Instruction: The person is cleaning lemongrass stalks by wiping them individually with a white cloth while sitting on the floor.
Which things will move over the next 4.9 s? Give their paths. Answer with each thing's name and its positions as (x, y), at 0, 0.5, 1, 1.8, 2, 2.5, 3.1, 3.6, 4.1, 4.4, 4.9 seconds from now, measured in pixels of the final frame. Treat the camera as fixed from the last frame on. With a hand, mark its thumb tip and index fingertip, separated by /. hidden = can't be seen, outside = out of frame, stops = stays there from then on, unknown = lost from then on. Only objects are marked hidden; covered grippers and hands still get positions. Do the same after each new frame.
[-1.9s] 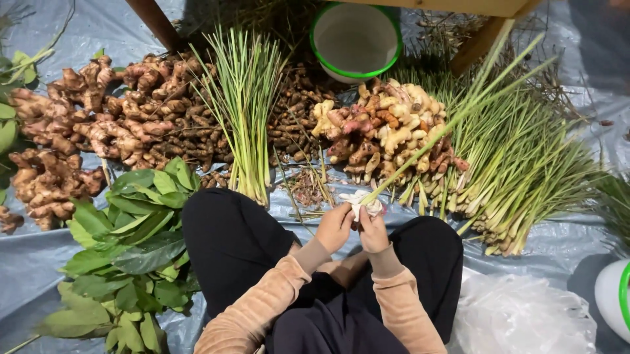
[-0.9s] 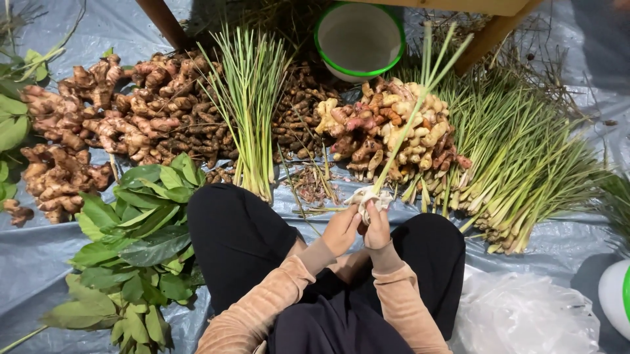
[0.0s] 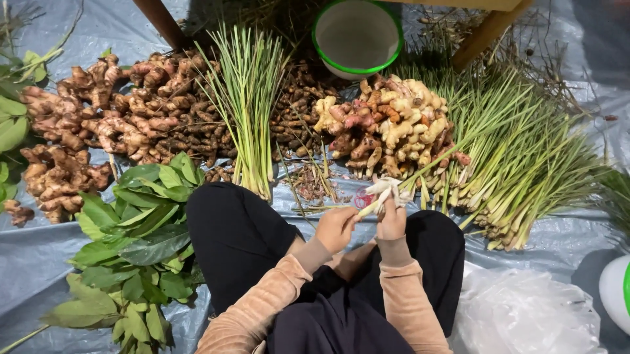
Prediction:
lemongrass stalk: (433, 163) (423, 128) (412, 125) (410, 127) (410, 130) (446, 191) (412, 131) (422, 176) (417, 191) (419, 187) (434, 207)
white cloth: (386, 192) (377, 191) (368, 203) (364, 203) (366, 204) (429, 199) (356, 202) (389, 200) (400, 205) (396, 207) (436, 206)
left hand: (359, 215)/(357, 224) (345, 204)/(353, 213) (348, 206)/(353, 213) (354, 212)/(354, 211) (355, 214)/(353, 214) (354, 233)/(349, 238) (347, 211)/(342, 212) (351, 229)/(347, 235) (351, 241)/(359, 228) (360, 234)/(362, 241) (351, 241)/(350, 236)
right hand: (389, 187)/(384, 195) (369, 206)/(369, 191) (367, 206)/(363, 197) (354, 204)/(356, 195) (362, 202)/(358, 195) (435, 192)/(434, 189) (350, 206)/(346, 196) (390, 195)/(395, 188) (401, 197)/(394, 194) (389, 196)/(382, 199) (443, 200)/(439, 197)

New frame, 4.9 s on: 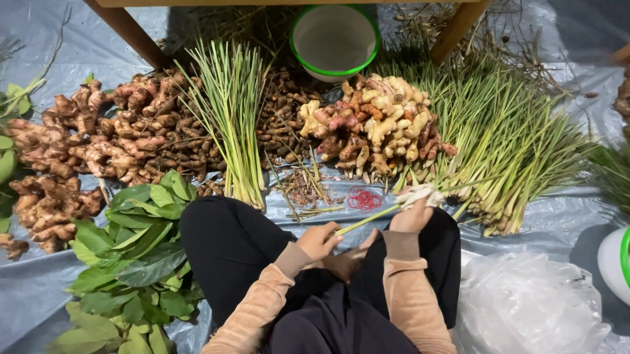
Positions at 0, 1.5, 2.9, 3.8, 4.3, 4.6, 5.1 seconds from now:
lemongrass stalk: (418, 197) (402, 173) (394, 139) (398, 184) (410, 189) (409, 196) (406, 204)
white cloth: (420, 196) (374, 194) (347, 201) (383, 196) (406, 192) (416, 193) (426, 193)
left hand: (340, 239)/(339, 234) (340, 217)/(335, 218) (335, 214)/(331, 211) (349, 239)/(348, 229) (344, 234)/(342, 242) (341, 236)/(339, 243) (321, 235)/(320, 242)
right hand: (426, 189)/(423, 186) (367, 195)/(377, 181) (340, 206)/(335, 204) (386, 192)/(391, 186) (412, 187)/(414, 184) (425, 187)/(425, 186) (439, 189)/(442, 191)

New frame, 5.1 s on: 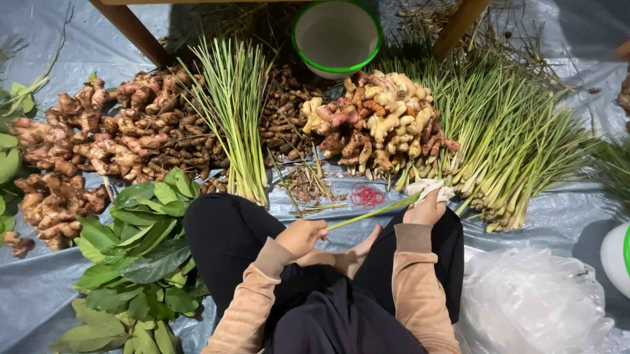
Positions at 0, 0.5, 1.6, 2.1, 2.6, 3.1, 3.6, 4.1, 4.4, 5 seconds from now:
lemongrass stalk: (408, 201) (392, 207) (385, 173) (387, 188) (396, 193) (390, 188) (394, 193) (390, 198) (389, 200) (387, 206)
white cloth: (429, 190) (438, 194) (358, 192) (373, 194) (394, 190) (387, 186) (400, 187) (407, 186) (413, 186) (433, 188)
left hand: (323, 232)/(321, 240) (308, 231)/(307, 239) (332, 215)/(334, 225) (338, 221)/(336, 232) (336, 229)/(334, 236) (331, 226)/(330, 236) (333, 226)/(333, 234) (325, 226)/(323, 235) (320, 226)/(322, 232) (315, 227)/(315, 235)
right hand: (442, 186)/(445, 187) (450, 188)/(448, 190) (382, 191)/(359, 194) (378, 189)/(380, 182) (407, 178)/(396, 184) (384, 194)/(390, 185) (400, 190)/(408, 184) (410, 188)/(416, 184) (416, 185)/(423, 183) (435, 189)/(440, 184)

